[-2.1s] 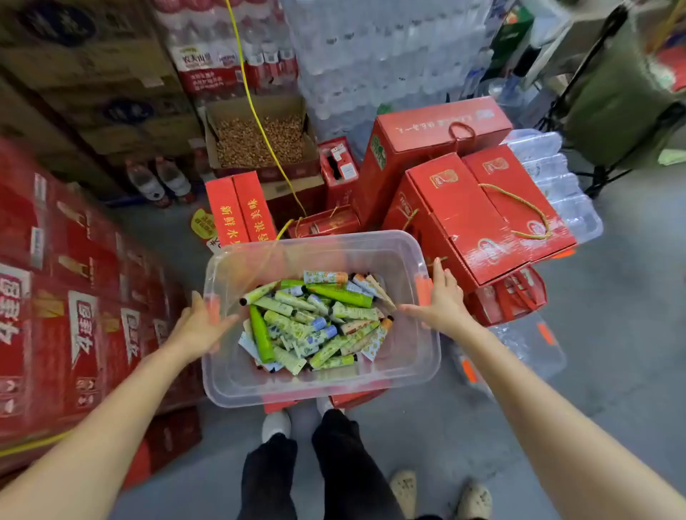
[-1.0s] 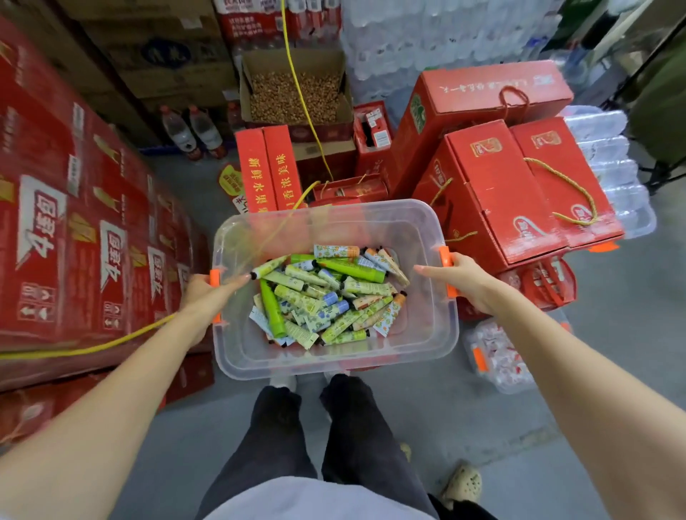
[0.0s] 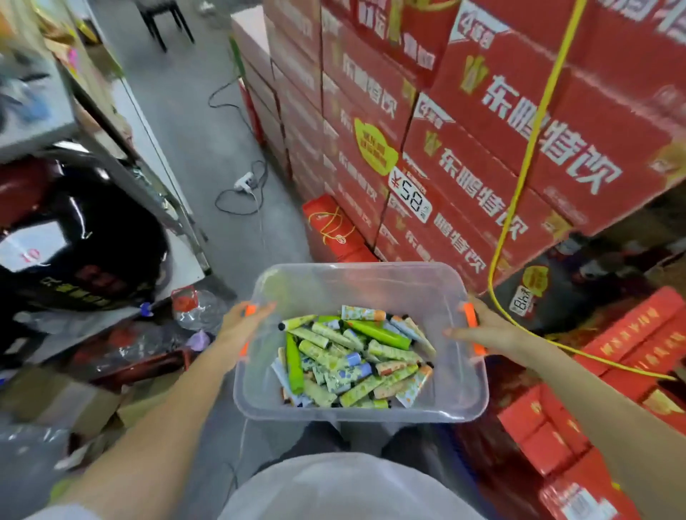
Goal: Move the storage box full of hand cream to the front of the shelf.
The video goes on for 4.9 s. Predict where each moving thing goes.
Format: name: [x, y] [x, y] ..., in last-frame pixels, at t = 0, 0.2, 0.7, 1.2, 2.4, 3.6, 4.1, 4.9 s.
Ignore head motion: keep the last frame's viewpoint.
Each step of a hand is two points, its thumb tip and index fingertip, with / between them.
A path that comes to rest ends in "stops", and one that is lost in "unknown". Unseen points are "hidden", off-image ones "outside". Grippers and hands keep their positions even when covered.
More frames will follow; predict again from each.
clear plastic storage box with orange latches: [360, 343] [300, 297] [251, 185] [212, 79] outside outside outside outside
large bright green hand cream tube: [378, 333] [319, 287] [267, 184] [228, 82] outside outside outside outside
left hand: [274, 304]/[264, 312] [209, 268]/[198, 279] [173, 160]/[164, 179] [143, 59]/[130, 74] outside outside outside outside
right hand: [436, 332]/[460, 297] [376, 280]/[402, 244] [306, 157]/[319, 129] [250, 40]/[260, 24] outside outside outside outside

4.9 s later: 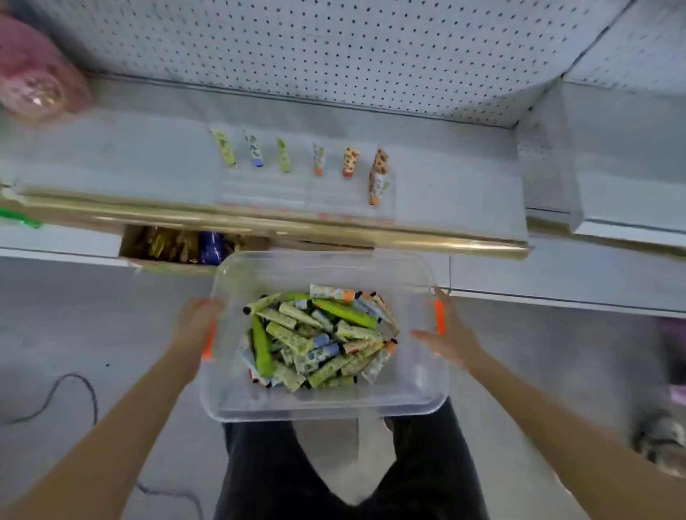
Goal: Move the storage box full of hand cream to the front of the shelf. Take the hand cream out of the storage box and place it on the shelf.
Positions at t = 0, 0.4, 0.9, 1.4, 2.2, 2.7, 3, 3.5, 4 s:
clear plastic storage box with orange latches: [326, 336] [343, 338] [329, 322] [330, 315] [323, 317] stops
large bright green hand cream tube: [345, 313] [354, 322] [340, 312] [340, 304] [335, 310] [335, 306] stops
left hand: [222, 302]/[226, 309] [274, 314]/[271, 315] [283, 298]/[270, 295] [282, 297]/[275, 301] [283, 296]/[275, 304] [285, 307]/[274, 303] [290, 308]/[272, 301] [284, 307]/[271, 296] [284, 307]/[272, 296]
right hand: [405, 328]/[433, 282] [403, 322]/[422, 303] [373, 312]/[383, 305] [373, 301]/[381, 301] [360, 311]/[379, 302] [364, 309]/[379, 302] [347, 312]/[356, 301] [328, 319]/[340, 303] [324, 325]/[336, 311]

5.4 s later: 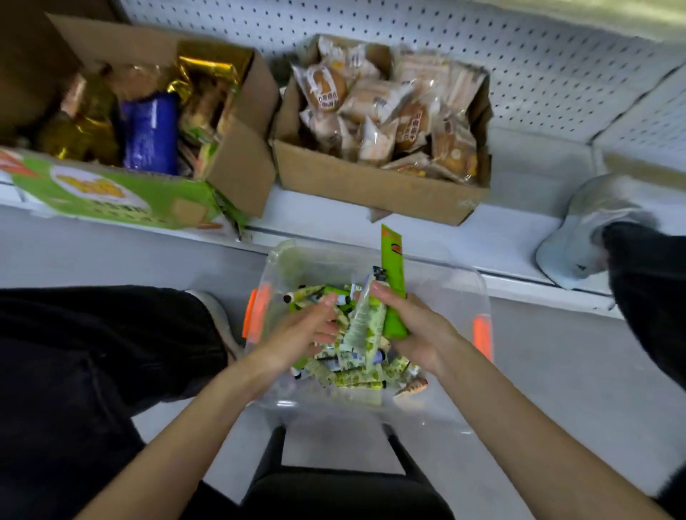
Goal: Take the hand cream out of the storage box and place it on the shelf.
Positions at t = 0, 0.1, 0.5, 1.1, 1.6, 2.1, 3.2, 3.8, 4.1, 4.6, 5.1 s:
large bright green hand cream tube: [393, 281] [396, 268] [417, 208] [541, 68] outside hidden outside outside outside outside outside
small green patterned hand cream tube: [374, 327] [371, 315] [377, 266] [457, 119] outside hidden outside outside outside outside hidden
small pale green and blue hand cream tube: [360, 318] [356, 305] [364, 243] [449, 36] hidden hidden outside outside outside outside hidden
left hand: [335, 291]/[342, 313] [361, 293]/[362, 307] [392, 258]/[393, 271] [516, 64]/[484, 142] unknown
right hand: [362, 289]/[358, 296] [367, 277]/[351, 281] [387, 217]/[349, 230] outside/[505, 46] unknown

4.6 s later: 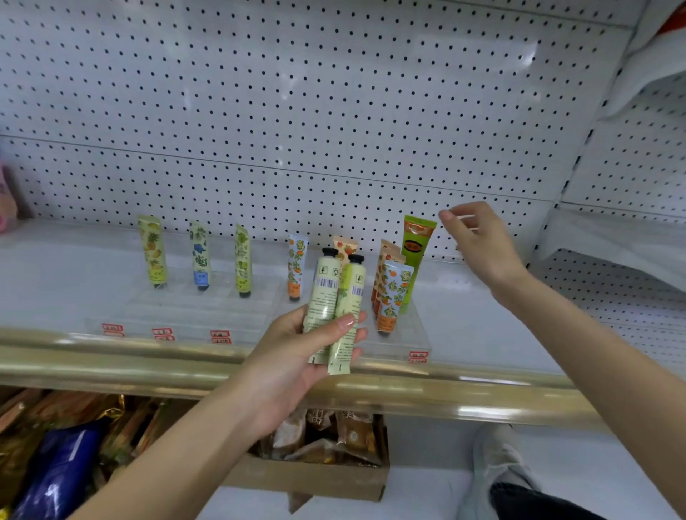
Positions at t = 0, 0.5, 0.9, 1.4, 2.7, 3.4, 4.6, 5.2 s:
small green patterned hand cream tube: [346, 314] [328, 320] [279, 329] [263, 320] [269, 248] [267, 263] [243, 259] [243, 259]
small pale green and blue hand cream tube: [323, 302] [298, 314] [250, 324] [175, 328] [152, 301] [153, 300] [160, 313] [145, 296]
left hand: [354, 325]/[357, 303] [339, 346]/[343, 324] [268, 324]/[294, 322] [167, 303]/[193, 297] [141, 305]/[160, 278] [143, 304]/[159, 277] [142, 311]/[154, 286] [131, 301]/[149, 281]
right hand: [442, 208]/[447, 210] [335, 267]/[339, 290] [262, 287]/[278, 305] [233, 271]/[219, 290] [264, 248]/[267, 230] [256, 262]/[259, 237] [255, 263]/[263, 226] [156, 291]/[181, 294]

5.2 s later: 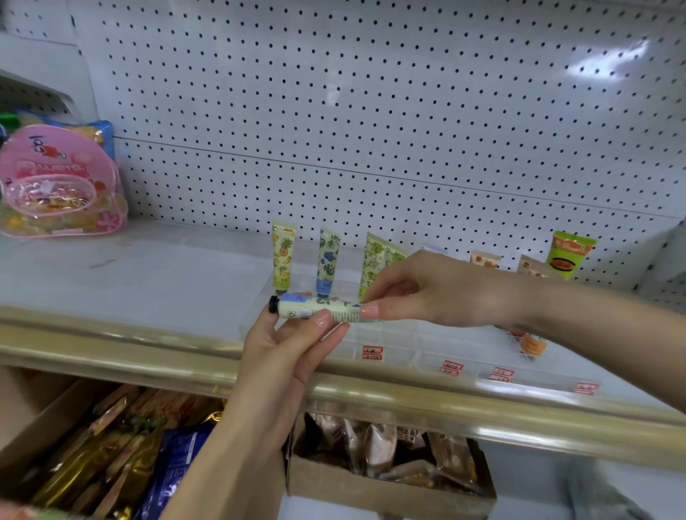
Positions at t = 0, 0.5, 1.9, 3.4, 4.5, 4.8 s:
small pale green and blue hand cream tube: [322, 309] [333, 306] [355, 263] [350, 271] stops
left hand: [327, 316]/[322, 292] [317, 320]/[317, 304] [314, 357]/[295, 327] [344, 358]/[328, 337] [375, 443]/[357, 382] outside
right hand: [354, 307]/[357, 309] [352, 312]/[365, 303] [346, 238]/[362, 237] [399, 236]/[410, 240] [432, 359]/[422, 270] outside

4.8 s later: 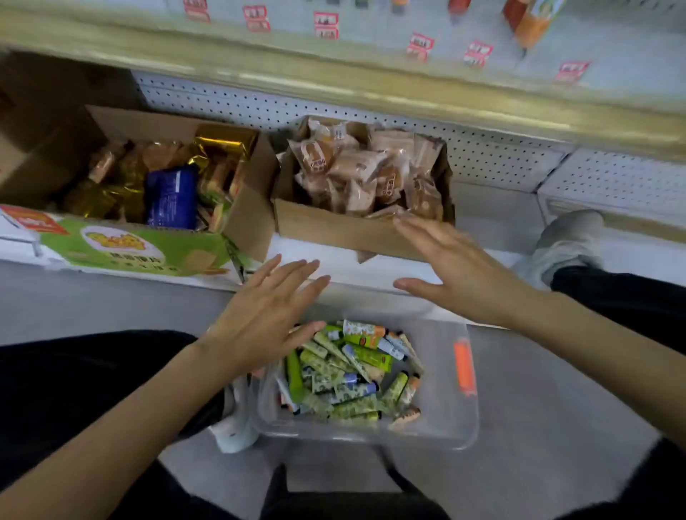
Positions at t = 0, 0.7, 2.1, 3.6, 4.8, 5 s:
bunch of green and blue hand cream tubes: hidden hidden hidden [361, 317] [384, 296] [382, 298]
left hand: [325, 320]/[319, 280] [286, 346]/[262, 319] [282, 345]/[264, 315] [359, 253]/[376, 256] [374, 267]/[382, 267] [381, 270]/[394, 265]
right hand: [391, 280]/[392, 216] [347, 381]/[364, 354] [300, 399]/[319, 374] [336, 285]/[332, 285] [387, 250]/[393, 235] [373, 255]/[381, 240]

